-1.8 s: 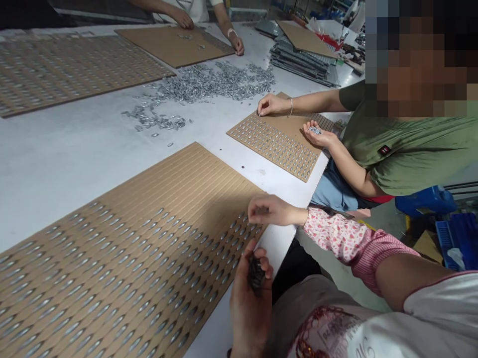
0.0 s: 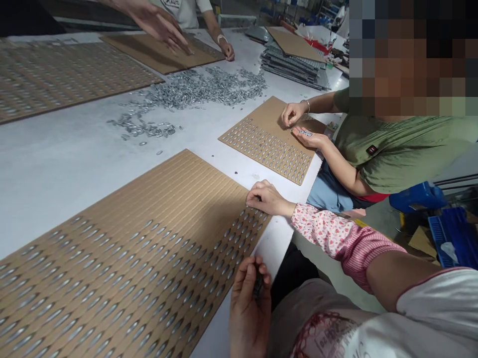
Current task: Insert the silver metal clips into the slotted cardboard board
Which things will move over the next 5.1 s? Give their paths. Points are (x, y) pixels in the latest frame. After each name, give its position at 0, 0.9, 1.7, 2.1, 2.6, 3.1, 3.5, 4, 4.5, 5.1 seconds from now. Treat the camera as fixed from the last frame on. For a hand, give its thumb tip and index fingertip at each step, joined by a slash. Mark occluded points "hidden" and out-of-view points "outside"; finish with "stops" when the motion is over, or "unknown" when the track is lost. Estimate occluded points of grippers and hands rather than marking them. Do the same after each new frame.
handful of silver metal clips: (258, 283) (254, 284) (257, 283) (250, 290) (239, 298) (237, 298) (240, 288) (245, 290) stops
left hand: (254, 267)/(251, 262) (250, 265)/(248, 254) (253, 266)/(251, 256) (246, 269)/(242, 268) (230, 278)/(233, 269) (230, 276)/(228, 269) (234, 273)/(232, 259) (239, 273)/(241, 264) (235, 267)/(239, 262) (240, 271)/(240, 263)
right hand: (246, 204)/(248, 203) (252, 209)/(256, 209) (254, 196)/(255, 195) (247, 267)/(246, 262) (210, 243)/(219, 240) (217, 260)/(219, 255) (225, 240)/(224, 241) (219, 234)/(224, 233) (236, 267)/(234, 261) (232, 217)/(235, 218)

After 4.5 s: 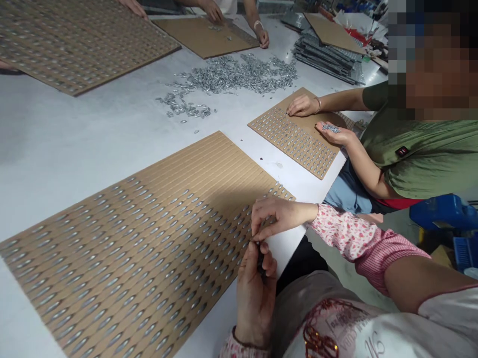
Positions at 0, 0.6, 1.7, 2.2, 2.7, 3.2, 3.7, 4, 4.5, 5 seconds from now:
handful of silver metal clips: (261, 263) (262, 262) (266, 264) (263, 258) (266, 263) (267, 263) (265, 258) (269, 259) stops
left hand: (257, 241)/(259, 238) (260, 245)/(260, 240) (264, 246)/(259, 245) (261, 243)/(257, 234) (264, 245)/(262, 239) (265, 243)/(262, 244) (262, 243)/(259, 231) (265, 245)/(263, 237) (268, 242)/(266, 239) (261, 237)/(267, 241)
right hand: (258, 241)/(256, 236) (257, 196)/(259, 198) (250, 200)/(254, 201) (262, 207)/(263, 208) (258, 193)/(260, 195) (260, 209)/(260, 207) (266, 199)/(265, 200) (265, 183)/(266, 185) (261, 187)/(266, 186) (272, 246)/(265, 237)

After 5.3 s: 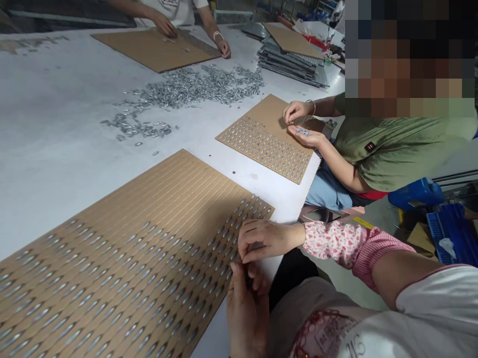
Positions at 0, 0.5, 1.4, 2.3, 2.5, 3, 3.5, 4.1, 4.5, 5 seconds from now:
handful of silver metal clips: (249, 279) (252, 286) (258, 284) (257, 289) (257, 291) (257, 292) (254, 293) (256, 293) (257, 291) (258, 291)
silver metal clip: (243, 262) (246, 193) (242, 200) (249, 194) (249, 194) (252, 197) hidden hidden hidden hidden
left hand: (236, 261)/(249, 267) (246, 264)/(249, 261) (254, 267)/(251, 261) (254, 267)/(251, 262) (254, 270)/(251, 263) (251, 266)/(250, 264) (249, 267)/(247, 266) (249, 268)/(247, 266) (253, 266)/(250, 264) (253, 267)/(251, 265)
right hand: (243, 268)/(245, 262) (246, 189)/(249, 191) (238, 199)/(244, 196) (248, 196)/(252, 194) (250, 192)/(253, 192) (253, 199)/(256, 197) (257, 202)/(259, 199) (251, 193)/(255, 192) (248, 196)/(253, 194) (243, 192)/(251, 193)

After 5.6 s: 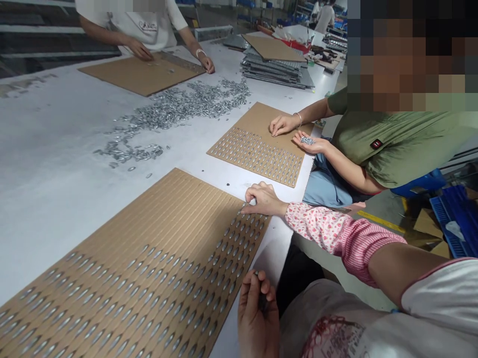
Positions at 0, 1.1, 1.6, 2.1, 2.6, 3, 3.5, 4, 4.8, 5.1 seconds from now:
handful of silver metal clips: (262, 301) (256, 305) (244, 305) (222, 299) (220, 306) (226, 307) (222, 308) (221, 290) (226, 299) (224, 300)
left hand: (257, 277)/(254, 275) (248, 281)/(246, 281) (232, 282)/(233, 280) (209, 284)/(210, 277) (214, 284)/(211, 276) (219, 285)/(221, 275) (211, 287)/(213, 282) (209, 276)/(212, 267) (218, 275)/(218, 272) (213, 276)/(214, 275)
right hand: (241, 213)/(249, 203) (228, 223)/(234, 218) (227, 264)/(225, 256) (209, 265)/(211, 264) (203, 253)/(203, 254) (206, 258)/(209, 258) (203, 266)/(205, 262) (208, 258)/(214, 253) (213, 246)/(217, 246) (216, 240)/(218, 244)

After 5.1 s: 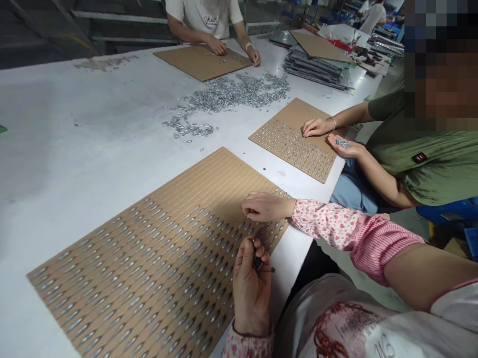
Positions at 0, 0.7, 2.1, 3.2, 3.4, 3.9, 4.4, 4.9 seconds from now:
handful of silver metal clips: (257, 262) (259, 261) (261, 260) (266, 261) (267, 259) (264, 258) (263, 260) (264, 263)
silver metal clip: hidden hidden hidden (263, 240) (265, 226) (262, 194) hidden hidden
left hand: (249, 241)/(250, 240) (256, 246)/(253, 232) (257, 241)/(261, 239) (262, 241)/(262, 247) (264, 242)/(262, 244) (263, 244)/(257, 239) (260, 242)/(257, 241) (260, 243)/(259, 247)
right hand: (249, 213)/(250, 217) (255, 201)/(258, 202) (262, 196)/(262, 198) (267, 243)/(263, 242) (266, 217)/(266, 220) (264, 193)/(265, 195) (262, 214)/(261, 211) (267, 244)/(260, 237)

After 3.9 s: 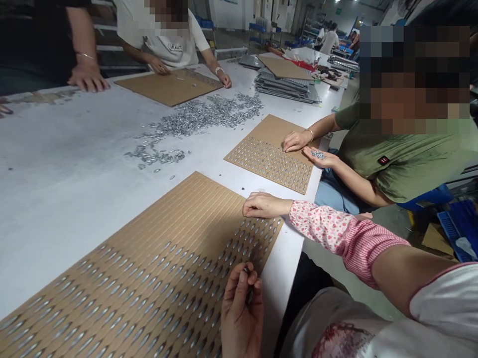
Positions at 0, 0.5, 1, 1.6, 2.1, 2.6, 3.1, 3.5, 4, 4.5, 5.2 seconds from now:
handful of silver metal clips: (249, 291) (249, 295) (248, 299) (246, 300) (250, 296) (243, 301) (243, 297) (245, 297) (242, 297) (246, 294) (245, 294)
left hand: (247, 275)/(240, 269) (243, 273)/(241, 272) (242, 277)/(243, 279) (241, 286)/(237, 266) (247, 278)/(243, 269) (237, 275)/(237, 272) (233, 278)/(236, 276) (236, 278)/(234, 274) (231, 275)/(231, 274) (238, 282)/(234, 263) (217, 284)/(233, 266)
right hand: (246, 214)/(248, 216) (244, 240)/(244, 236) (249, 277)/(243, 267) (253, 206)/(252, 205) (253, 205)/(254, 204) (236, 274)/(236, 269) (217, 252)/(219, 252) (217, 250)/(220, 252) (229, 280)/(230, 276) (225, 241)/(227, 243) (238, 292)/(238, 282)

